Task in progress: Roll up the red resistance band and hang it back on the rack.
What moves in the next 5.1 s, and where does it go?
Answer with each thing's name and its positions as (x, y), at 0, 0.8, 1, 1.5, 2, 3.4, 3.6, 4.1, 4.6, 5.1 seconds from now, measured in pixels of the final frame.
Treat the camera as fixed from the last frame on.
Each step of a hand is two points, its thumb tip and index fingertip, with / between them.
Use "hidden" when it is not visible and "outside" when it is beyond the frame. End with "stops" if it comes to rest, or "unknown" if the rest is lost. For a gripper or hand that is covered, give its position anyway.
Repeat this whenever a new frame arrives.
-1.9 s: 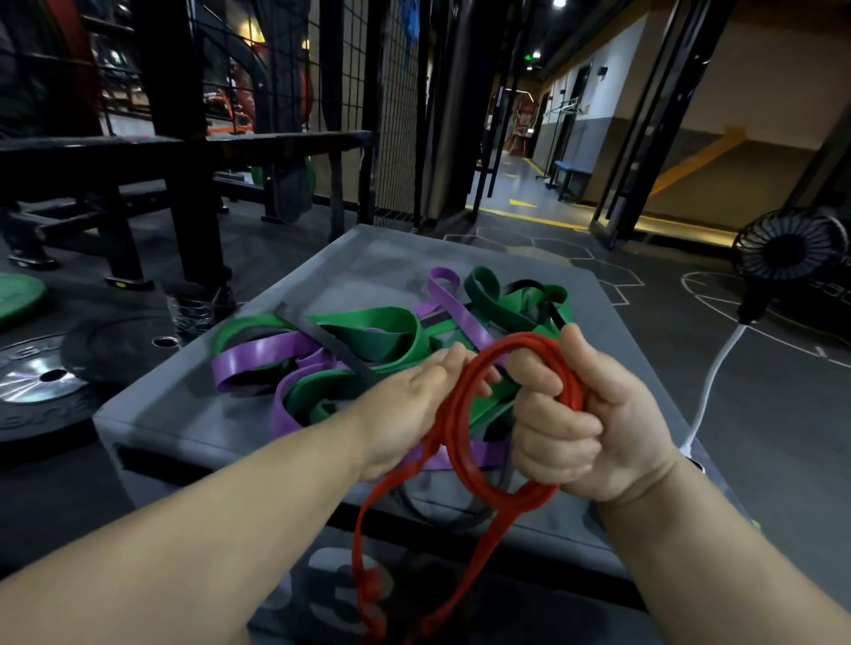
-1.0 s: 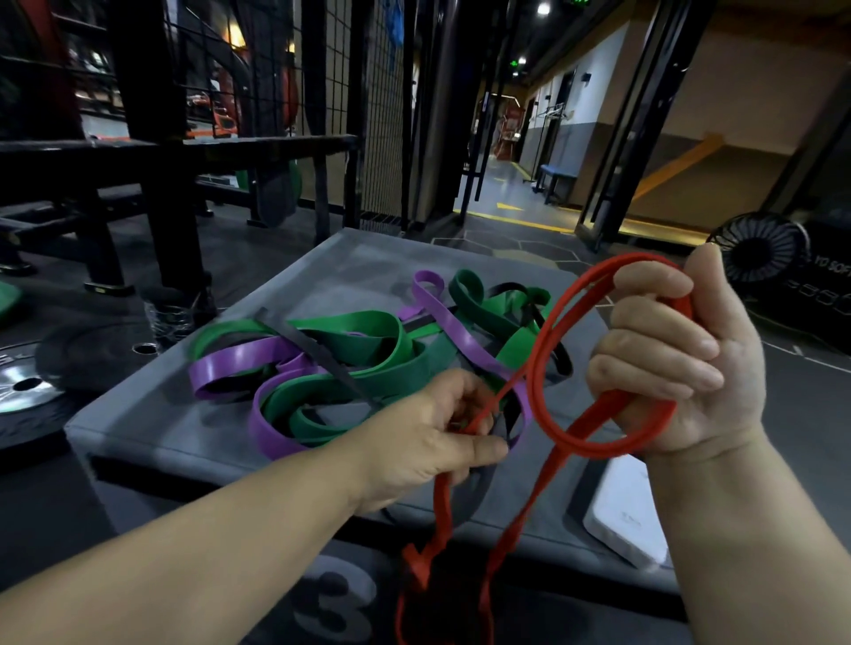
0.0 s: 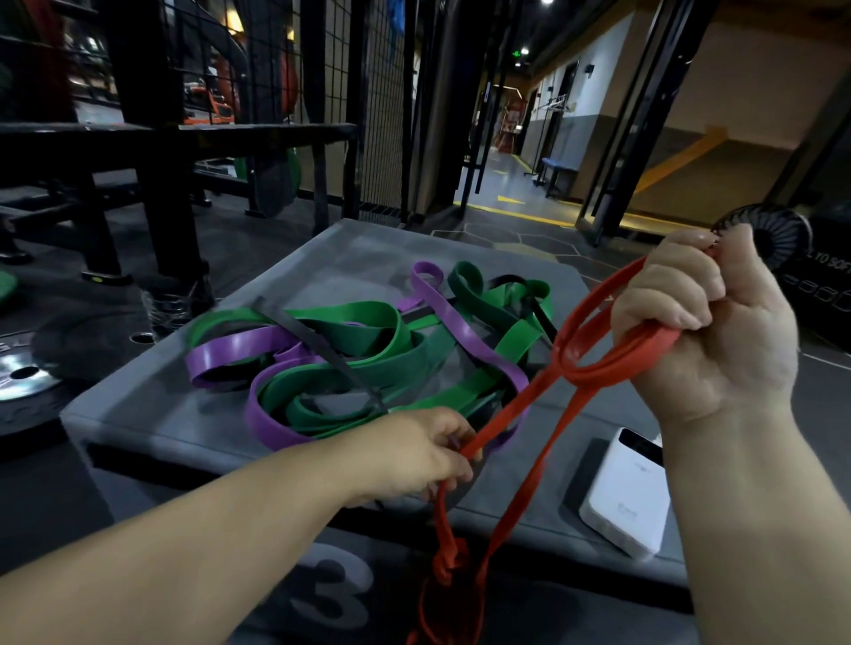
red resistance band: (574, 375) (511, 427) (497, 432) (494, 408) (520, 373) (460, 442) (460, 448) (443, 473) (486, 443) (515, 437)
left hand: (471, 464)/(482, 459) (484, 398)/(492, 406) (485, 387)/(474, 402) (461, 393)/(451, 370) (459, 403)/(478, 391) (431, 330)/(421, 332) (425, 325)/(410, 338) (446, 339)/(427, 370) (477, 401)/(450, 398) (487, 434)/(492, 409)
right hand: (711, 222)/(683, 243) (474, 324)/(481, 313) (464, 333)/(466, 327) (463, 337)/(489, 371) (507, 316)/(518, 343) (457, 369)/(458, 408) (480, 367)/(476, 408) (494, 398)/(483, 452) (566, 281)/(558, 344) (580, 271)/(569, 324)

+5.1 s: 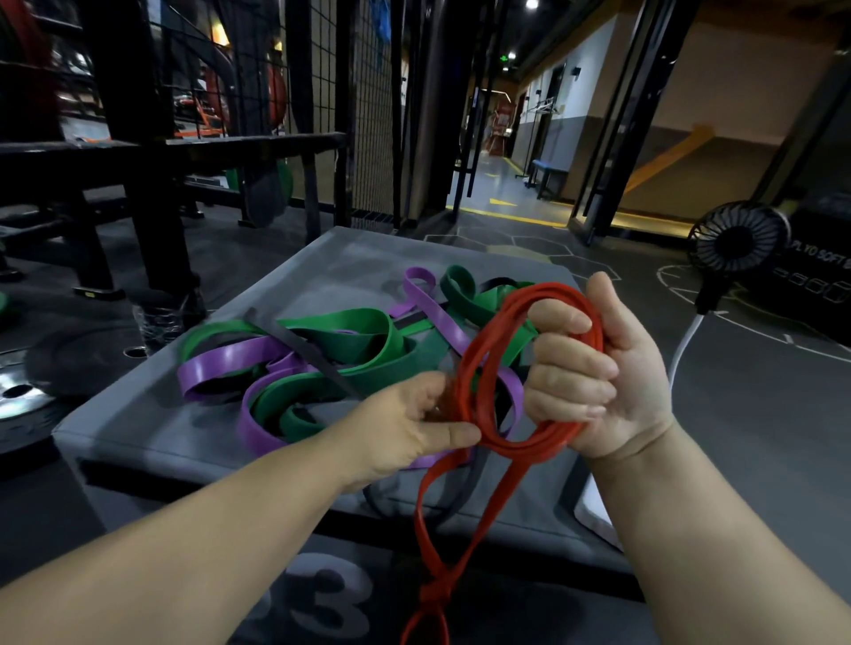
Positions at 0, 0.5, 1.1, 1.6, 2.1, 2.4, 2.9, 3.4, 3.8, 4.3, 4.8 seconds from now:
red resistance band: (505, 439) (525, 400) hidden hidden (560, 363) (573, 364) (556, 391) (496, 426) (478, 447) (536, 391) (544, 372)
left hand: (478, 437)/(483, 412) (446, 428)/(437, 419) unknown
right hand: (562, 274)/(552, 326) (609, 261)/(593, 306) unknown

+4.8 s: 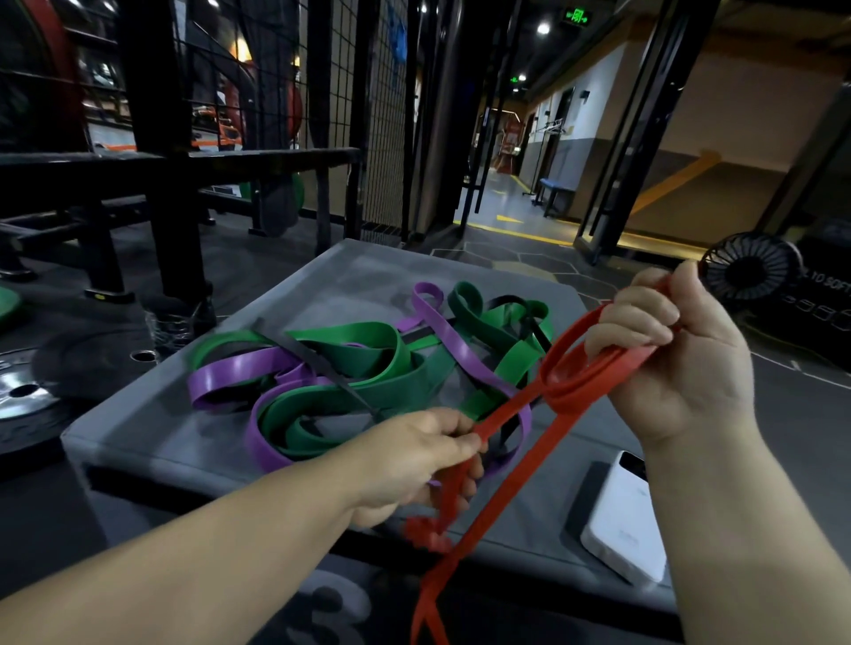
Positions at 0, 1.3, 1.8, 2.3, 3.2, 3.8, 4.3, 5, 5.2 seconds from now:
red resistance band: (556, 396) (492, 435) (466, 446) (496, 411) (501, 380) (542, 378) (469, 416) (459, 447) (467, 433)
left hand: (478, 443)/(486, 452) (462, 448)/(467, 407) (473, 413)/(442, 391) (473, 477)/(463, 471) (383, 336)/(386, 331) (418, 386)/(397, 376) (380, 294)/(405, 324) (375, 323)/(371, 342) (404, 347)/(394, 369)
right hand: (667, 261)/(651, 283) (478, 345)/(482, 368) (453, 363)/(485, 402) (491, 326)/(506, 361) (481, 396)/(518, 385) (525, 348)/(548, 379) (432, 451)/(488, 442) (516, 360)/(500, 429) (549, 332)/(523, 402)

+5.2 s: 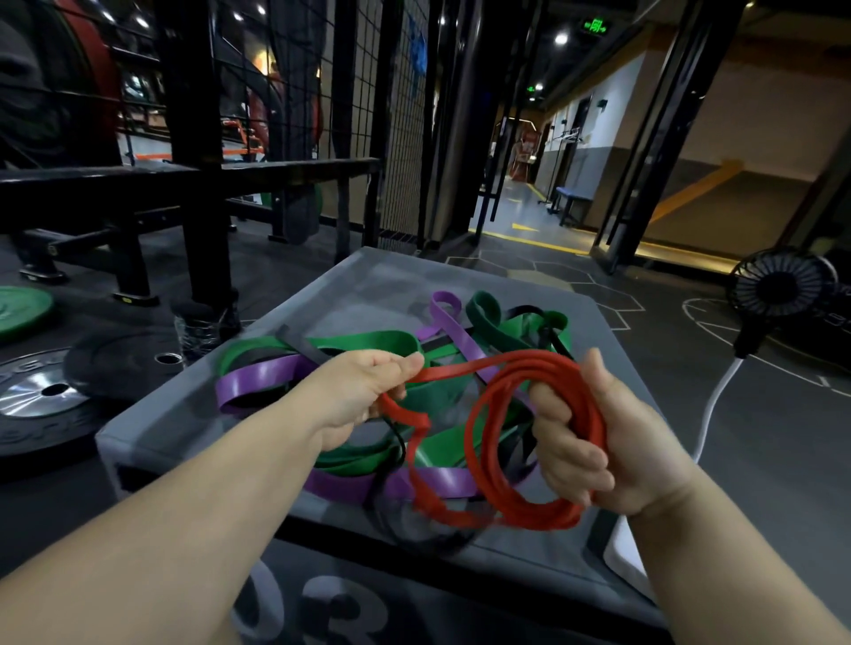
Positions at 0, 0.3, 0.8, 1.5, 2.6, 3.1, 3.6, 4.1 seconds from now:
red resistance band: (492, 446) (514, 431) (525, 432) (512, 433) (508, 416) (547, 392) (572, 386) (578, 381)
left hand: (429, 358)/(418, 379) (479, 425)/(468, 423) (479, 419)/(506, 344) (511, 389)/(507, 386) (550, 431)/(528, 388) (499, 410)/(491, 394) (503, 402)/(483, 421) (426, 417)/(425, 422)
right hand: (578, 347)/(551, 416) (607, 319)/(571, 382) (598, 328)/(566, 394) (601, 329)/(548, 382) (500, 355)/(476, 388) (590, 315)/(583, 331) (655, 296)/(638, 321) (663, 301)/(636, 329)

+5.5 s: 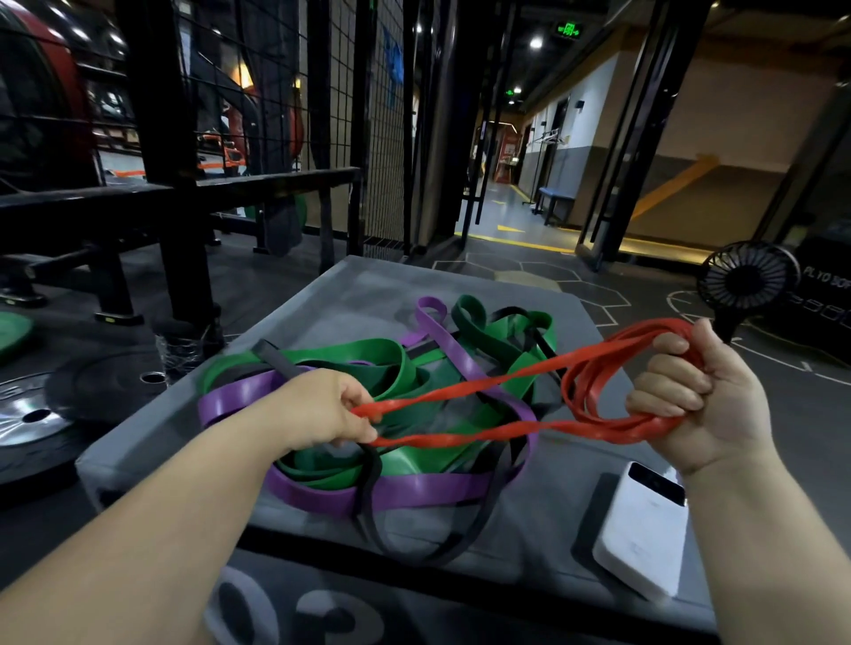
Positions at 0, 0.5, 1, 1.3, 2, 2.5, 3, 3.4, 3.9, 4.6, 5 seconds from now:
red resistance band: (578, 392) (591, 383) (592, 386) (593, 384) (582, 386) (586, 385) (553, 396) (510, 426) (484, 443) (490, 424) (507, 441)
left hand: (378, 436)/(377, 425) (358, 344)/(372, 346) (373, 389)/(365, 377) (369, 390)/(384, 393) (368, 376)/(382, 357) (383, 376)/(394, 377) (406, 361)/(405, 369) (452, 401)/(464, 373) (483, 414)/(473, 398) (451, 394)/(455, 413) (449, 402)/(446, 372)
right hand: (687, 314)/(677, 346) (705, 317)/(693, 350) (718, 319)/(704, 350) (720, 316)/(706, 347) (704, 317)/(690, 350) (701, 318)/(685, 350) (616, 325)/(602, 362) (506, 357)/(511, 400) (475, 380)/(443, 407) (521, 337)/(518, 377) (495, 373)/(496, 397)

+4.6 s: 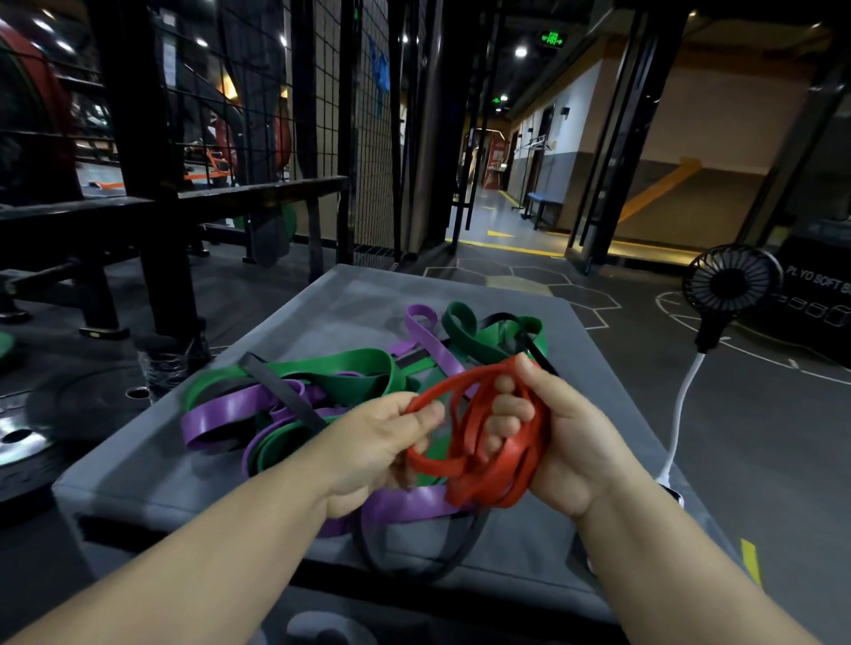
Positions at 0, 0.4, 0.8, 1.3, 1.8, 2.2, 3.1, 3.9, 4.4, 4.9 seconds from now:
red resistance band: (479, 436) (496, 453) (484, 458) (476, 450) (434, 446) (423, 444) (440, 446) (456, 456) (452, 460) (439, 453)
left hand: (440, 405)/(444, 425) (437, 413)/(434, 383) (483, 439)/(462, 427) (479, 439)/(483, 439) (433, 420)/(434, 407) (419, 409)/(401, 402) (423, 393)/(430, 400) (431, 416)/(447, 420) (435, 413)/(451, 412) (438, 408)/(444, 407)
right hand: (508, 347)/(506, 387) (482, 384)/(484, 409) (464, 399)/(436, 407) (467, 382)/(437, 401) (443, 408)/(411, 423) (427, 446)/(465, 390) (454, 411)/(452, 405) (482, 438)/(484, 439) (469, 430)/(472, 439) (451, 430)/(439, 426)

